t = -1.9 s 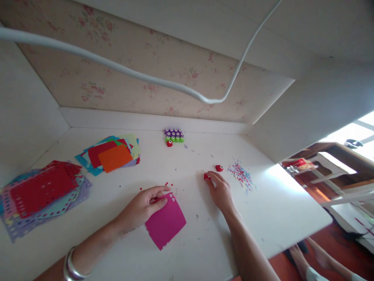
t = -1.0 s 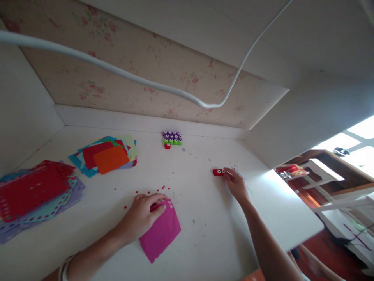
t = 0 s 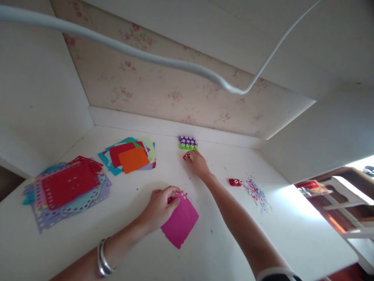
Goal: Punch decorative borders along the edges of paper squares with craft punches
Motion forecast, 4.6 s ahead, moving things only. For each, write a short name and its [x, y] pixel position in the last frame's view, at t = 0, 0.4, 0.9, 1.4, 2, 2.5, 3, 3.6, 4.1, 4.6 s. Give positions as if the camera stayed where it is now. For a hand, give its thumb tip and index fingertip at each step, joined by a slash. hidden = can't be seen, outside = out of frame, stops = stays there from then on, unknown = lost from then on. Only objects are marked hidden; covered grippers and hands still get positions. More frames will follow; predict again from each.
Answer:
red craft punch: [186, 157] [194, 182] [194, 198] [194, 198] [193, 199] stops
right hand: [187, 157]/[183, 155] [198, 183]/[196, 178] [196, 202]/[194, 197] [197, 203]/[194, 197] [196, 203]/[194, 198] [195, 203]/[193, 198] [196, 199]/[193, 195] [196, 201]/[194, 197] [196, 203]/[194, 198] [194, 205]/[192, 201]

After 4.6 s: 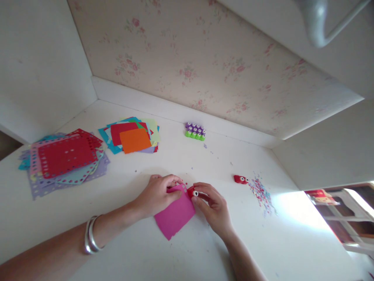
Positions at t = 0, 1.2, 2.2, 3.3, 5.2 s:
magenta paper square: [174, 212] [176, 214] [175, 216] [176, 219] [178, 227]
red craft punch: [192, 192] [184, 199] [182, 199] [187, 200] hidden
left hand: [181, 191]/[184, 187] [176, 236]/[182, 221] [177, 241]/[182, 224] [175, 228]/[182, 218] [211, 194]/[214, 192]
right hand: [195, 197]/[192, 192] [187, 197]/[183, 195] [185, 196]/[180, 199] [186, 197]/[182, 202] [190, 196]/[183, 191]

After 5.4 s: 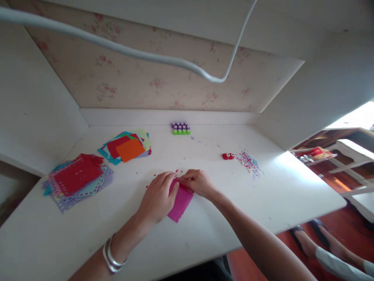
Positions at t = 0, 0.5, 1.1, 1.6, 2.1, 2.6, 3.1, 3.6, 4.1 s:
red craft punch: [183, 183] [187, 183] [198, 177] [240, 158] [239, 160] [229, 154] hidden hidden hidden
left hand: [178, 182]/[180, 175] [175, 195]/[176, 183] [172, 190]/[173, 180] [172, 191]/[173, 179] [172, 191]/[173, 179] [172, 191]/[173, 180] [172, 190]/[173, 180] stops
right hand: [183, 180]/[182, 186] [186, 178]/[186, 183] [201, 175]/[199, 173] [242, 155]/[241, 154] [241, 159]/[240, 158] [230, 151]/[226, 154] [223, 158]/[218, 159] [225, 155]/[221, 157] [222, 148]/[218, 147]

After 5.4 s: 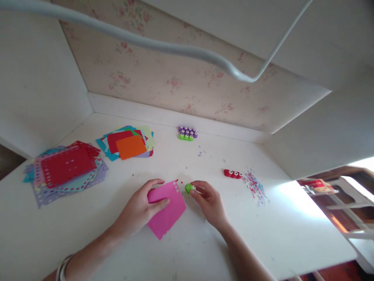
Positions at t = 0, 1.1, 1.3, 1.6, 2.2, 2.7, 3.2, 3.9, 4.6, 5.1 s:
magenta paper square: [166, 208] [167, 209] [169, 212] [170, 214] [173, 217] [173, 218] [179, 217] [176, 218] [173, 211] [168, 210]
green craft punch: [189, 188] [183, 194] [181, 196] [181, 197] [178, 195] [178, 196] [179, 196] [182, 195] [207, 185] [212, 186]
left hand: [168, 198]/[163, 183] [169, 199]/[167, 187] [169, 201]/[169, 187] [171, 210]/[174, 197] [181, 238]/[183, 215] [180, 233]/[183, 214] [185, 213]/[189, 193] [177, 217]/[179, 194] [162, 212]/[177, 202] [168, 209]/[171, 189]
right hand: [192, 191]/[192, 186] [184, 201]/[184, 195] [184, 202]/[182, 196] [185, 204]/[179, 199] [185, 206]/[177, 195] [184, 206]/[176, 201] [184, 205]/[183, 211] [186, 203]/[181, 199] [213, 192]/[209, 185] [218, 192]/[213, 187]

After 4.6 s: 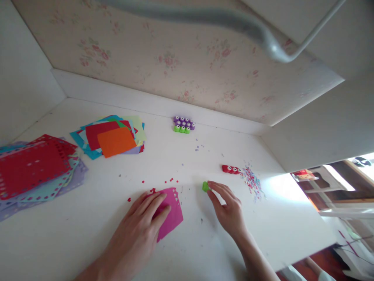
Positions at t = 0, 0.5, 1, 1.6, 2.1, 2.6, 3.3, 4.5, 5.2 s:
magenta paper square: [167, 214] [162, 213] [167, 229] [166, 230] [167, 240] [167, 236] [162, 235] [165, 219] [165, 212]
green craft punch: [206, 187] [211, 186] [213, 187] [216, 186] [232, 173] [240, 165] stops
green craft punch: [187, 130] [187, 130] [187, 130] [187, 130] [187, 130] [187, 130] [187, 130] [195, 179] [186, 190]
left hand: [154, 219]/[171, 206] [161, 213]/[164, 192] [158, 206]/[161, 192] [164, 205]/[162, 199] [167, 220]/[170, 207] [164, 221]/[168, 211] [160, 217]/[169, 205] [160, 206]/[162, 202] [163, 197]/[161, 193]
right hand: [212, 193]/[208, 186] [216, 193]/[212, 187] [216, 192]/[214, 184] [219, 191]/[221, 182] [236, 179]/[235, 173] [241, 165]/[241, 163] [203, 145]/[198, 139] [196, 182]/[196, 174] [189, 195]/[187, 186]

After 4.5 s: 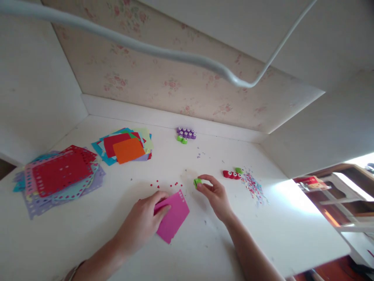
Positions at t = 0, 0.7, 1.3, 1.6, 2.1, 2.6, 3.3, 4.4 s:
green craft punch: [198, 183] [190, 191] [191, 190] [190, 190] [188, 193] [185, 197] [183, 198] [183, 200]
left hand: [168, 204]/[169, 201] [170, 195]/[168, 193] [169, 196]/[168, 192] [170, 197]/[168, 192] [169, 196]/[168, 192] [169, 206]/[173, 197] [183, 236]/[182, 215] [184, 234]/[184, 216]
right hand: [198, 183]/[198, 177] [193, 195]/[191, 187] [194, 195]/[192, 188] [193, 196]/[190, 189] [190, 199]/[187, 193] [189, 196]/[184, 193] [185, 194]/[181, 194] [184, 194]/[175, 192]

